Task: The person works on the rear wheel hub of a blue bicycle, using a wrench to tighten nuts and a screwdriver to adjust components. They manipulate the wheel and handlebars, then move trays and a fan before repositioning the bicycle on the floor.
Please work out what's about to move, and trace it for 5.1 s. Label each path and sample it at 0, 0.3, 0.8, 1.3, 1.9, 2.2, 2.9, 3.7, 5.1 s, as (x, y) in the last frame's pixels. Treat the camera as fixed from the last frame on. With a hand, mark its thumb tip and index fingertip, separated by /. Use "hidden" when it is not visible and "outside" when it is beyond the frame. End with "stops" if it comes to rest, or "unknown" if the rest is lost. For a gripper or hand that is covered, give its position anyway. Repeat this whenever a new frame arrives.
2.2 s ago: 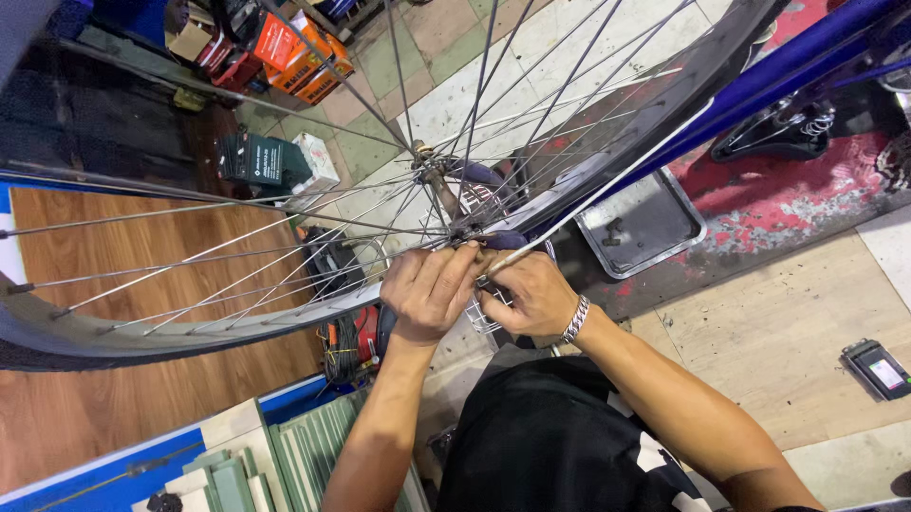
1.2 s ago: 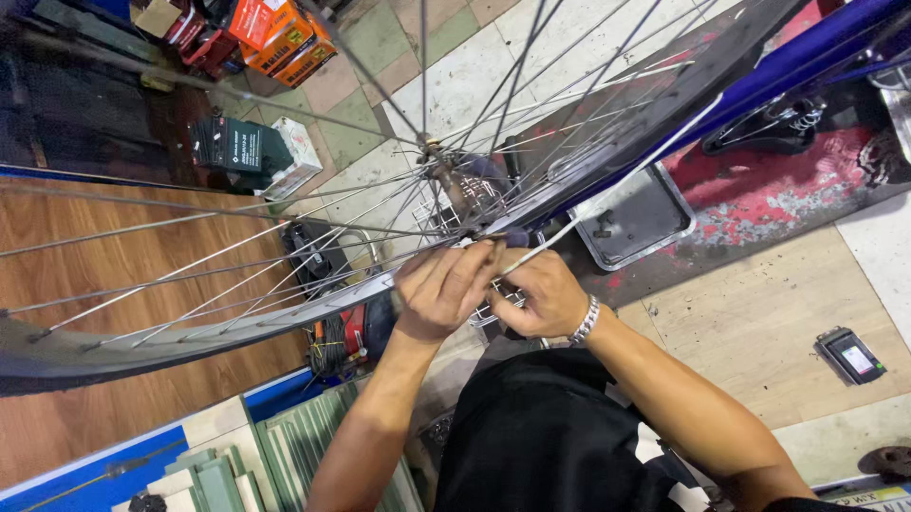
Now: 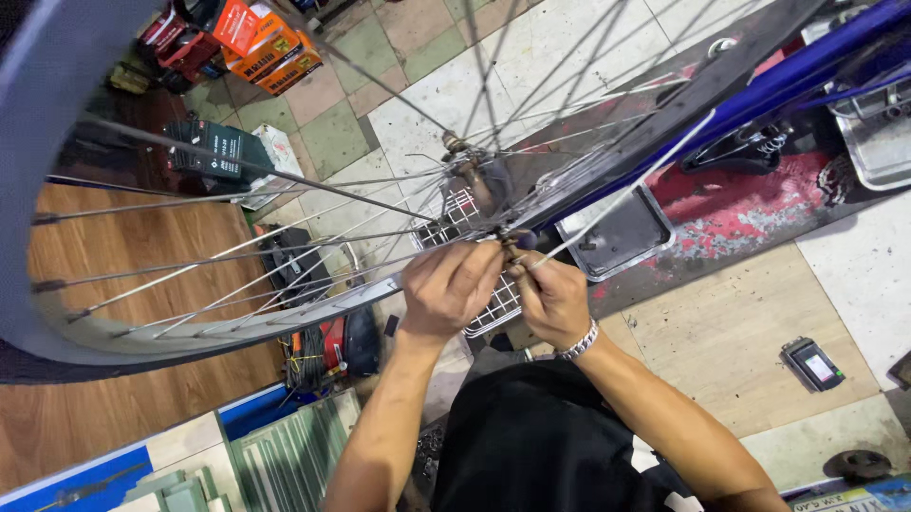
spoked bicycle wheel: (477, 182) (480, 178) (484, 183) (486, 183) (489, 189) (494, 188) (495, 191) (480, 166) (480, 166)
thin silver stay rod: (626, 191) (627, 183) (628, 189) (625, 175) (615, 184) (615, 184) (594, 188) (608, 192) (615, 184)
small metal axle nut: hidden hidden hidden hidden (571, 274) (570, 274) (513, 251) hidden (533, 248)
left hand: (499, 252)/(493, 237) (495, 251)/(488, 238) (508, 256)/(462, 247) (509, 257)/(471, 231) (511, 259)/(474, 234) (515, 255)/(477, 239) (493, 272)/(458, 232) (450, 494)/(455, 456) (483, 367)/(489, 330)
right hand: (515, 266)/(511, 252) (508, 262)/(517, 264) (566, 264)/(599, 231) (546, 233)/(553, 210) (593, 277)/(577, 255) (563, 286)/(570, 259) (516, 270)/(523, 255) (543, 270)/(541, 261) (551, 246)/(552, 234)

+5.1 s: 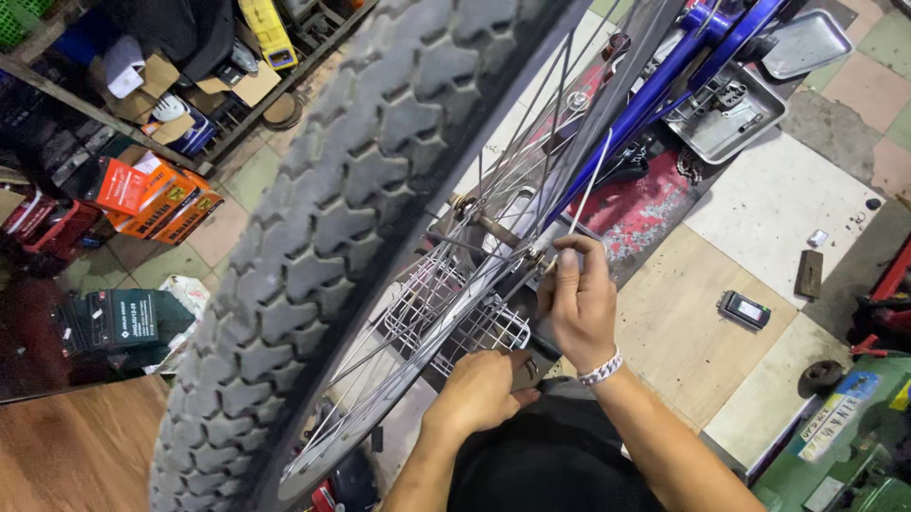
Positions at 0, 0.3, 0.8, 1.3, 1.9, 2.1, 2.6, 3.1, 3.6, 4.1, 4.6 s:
small metal axle nut: (548, 263) (547, 258) (548, 261) (543, 263) (528, 260) (550, 259) (536, 260) (530, 259) (530, 260) (537, 262) (544, 263)
left hand: (536, 398)/(524, 363) (539, 389)/(530, 355) (544, 380)/(541, 349) (529, 381)/(527, 344) (522, 377)/(522, 340) (526, 378)/(533, 337) (549, 353)/(543, 327) (536, 359)/(535, 327) (534, 365)/(536, 332) (548, 374)/(544, 339) (537, 385)/(532, 345)
right hand: (564, 254)/(557, 247) (539, 284)/(567, 246) (550, 278)/(570, 237) (546, 278)/(561, 238) (543, 271)/(551, 226) (547, 272)/(566, 232) (547, 269)/(552, 229) (543, 268)/(545, 230) (547, 260)/(537, 234) (547, 252)/(534, 232) (557, 256)/(563, 223)

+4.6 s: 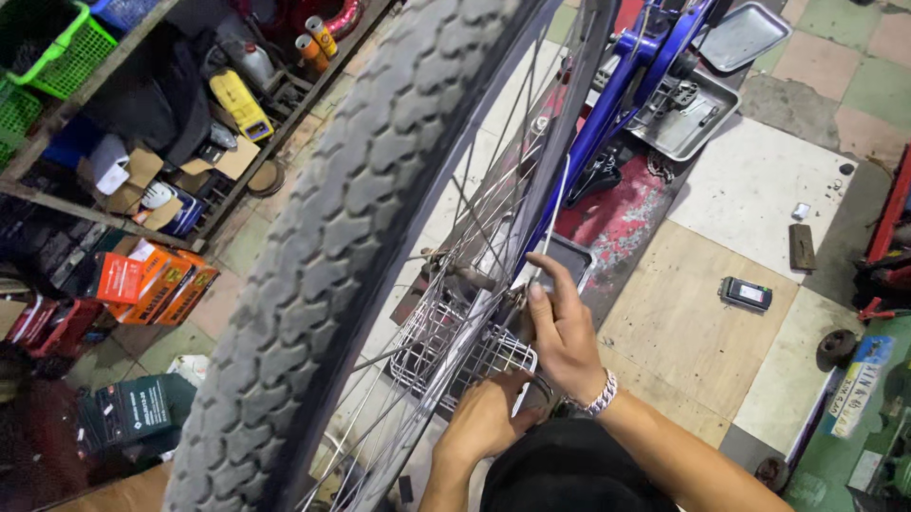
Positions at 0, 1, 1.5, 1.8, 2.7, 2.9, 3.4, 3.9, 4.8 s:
spoked bicycle wheel: (441, 270) (441, 270) (441, 270) (451, 324) (435, 318) (435, 312) (452, 306) (445, 309) (438, 314)
small metal axle nut: (521, 297) hidden hidden (542, 295) (536, 303) (533, 302) hidden hidden hidden
left hand: (540, 415)/(530, 375) (426, 417)/(426, 402) (373, 284)/(379, 294) (435, 241)/(442, 265) stops
right hand: (531, 289)/(532, 256) (539, 305)/(534, 299) (539, 308)/(545, 299) (549, 299)/(538, 307) (543, 288)/(553, 269) (543, 290)/(555, 268) (556, 276)/(551, 265) (552, 284)/(558, 267) (540, 296)/(546, 273)

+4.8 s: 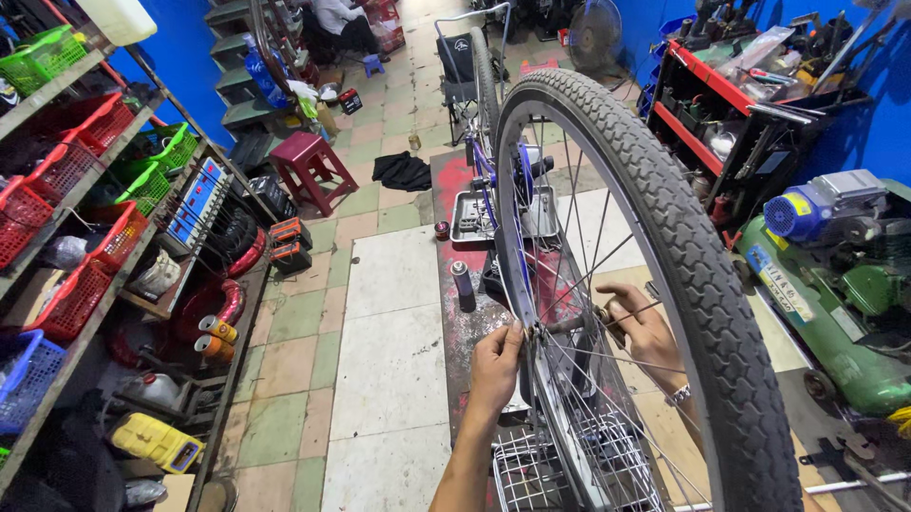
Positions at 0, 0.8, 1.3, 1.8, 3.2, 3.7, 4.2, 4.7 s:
spoked bicycle wheel: (598, 320) (593, 317) (595, 318) (595, 322) (595, 324) (603, 322) (617, 317) (620, 318)
left hand: (518, 324)/(521, 351) (522, 341)/(516, 330) (520, 340)/(513, 339) (523, 338)/(516, 344) stops
right hand: (609, 307)/(596, 293) (602, 300)/(590, 299) (606, 310)/(594, 303) (608, 305)/(599, 299) (604, 306)/(596, 302) (603, 303)/(590, 294) (608, 301)/(598, 293) (608, 305)/(607, 309)

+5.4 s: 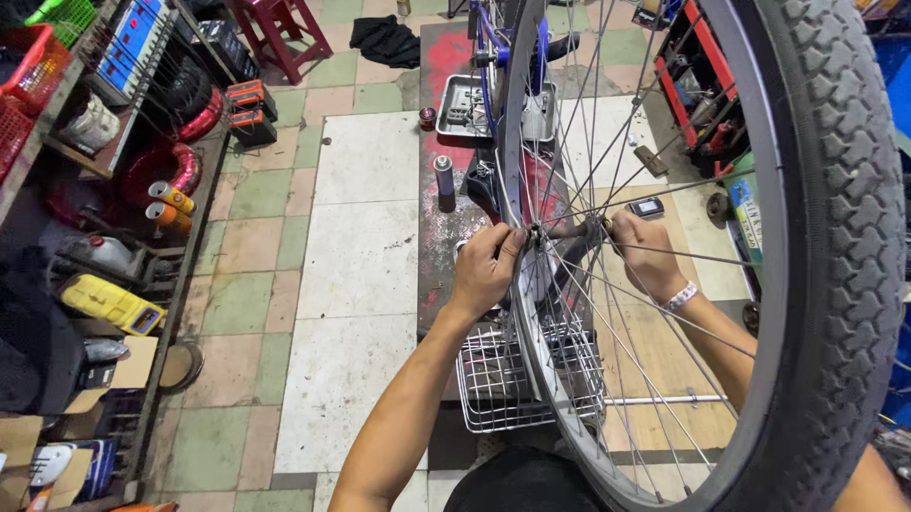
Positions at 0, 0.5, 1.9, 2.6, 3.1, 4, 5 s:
spoked bicycle wheel: (619, 230) (619, 228) (616, 227) (618, 228) (614, 229) (620, 232) (576, 234)
left hand: (523, 234)/(510, 250) (524, 233)/(514, 246) (523, 236)/(516, 247) (525, 234)/(515, 247) (525, 233)/(517, 245) (516, 236)/(514, 248) (742, 326)/(755, 317)
right hand: (616, 216)/(616, 241) (619, 215)/(616, 229) (618, 213)/(633, 245) (618, 215)/(616, 236) (619, 209)/(622, 238) (626, 216)/(616, 260) (787, 356)/(762, 314)

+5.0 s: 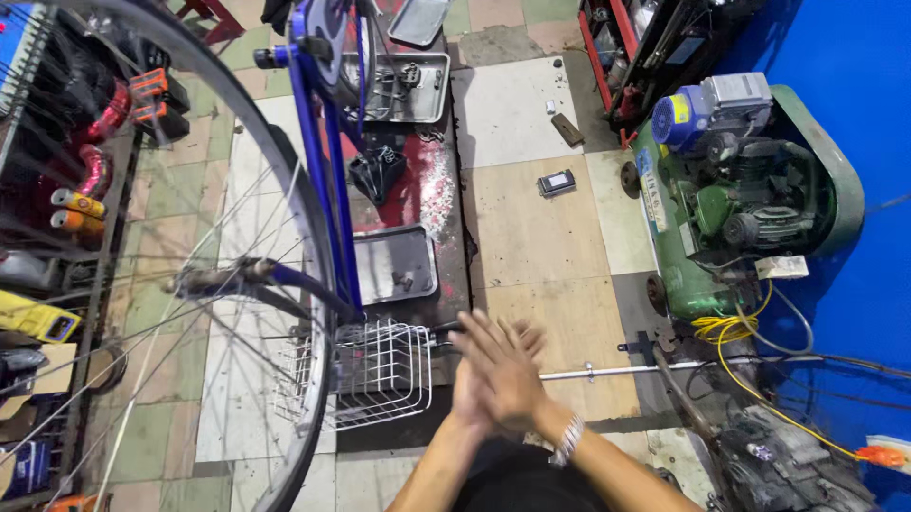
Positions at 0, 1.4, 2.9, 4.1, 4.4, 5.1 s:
left hand: (474, 340)/(503, 326) (488, 25)/(483, 37) outside (485, 119)/(486, 130) (442, 245)/(438, 256) (403, 386)/(401, 386)
right hand: (467, 379)/(456, 336) outside outside (481, 128)/(474, 135) (385, 224)/(392, 225) (301, 279)/(313, 280)

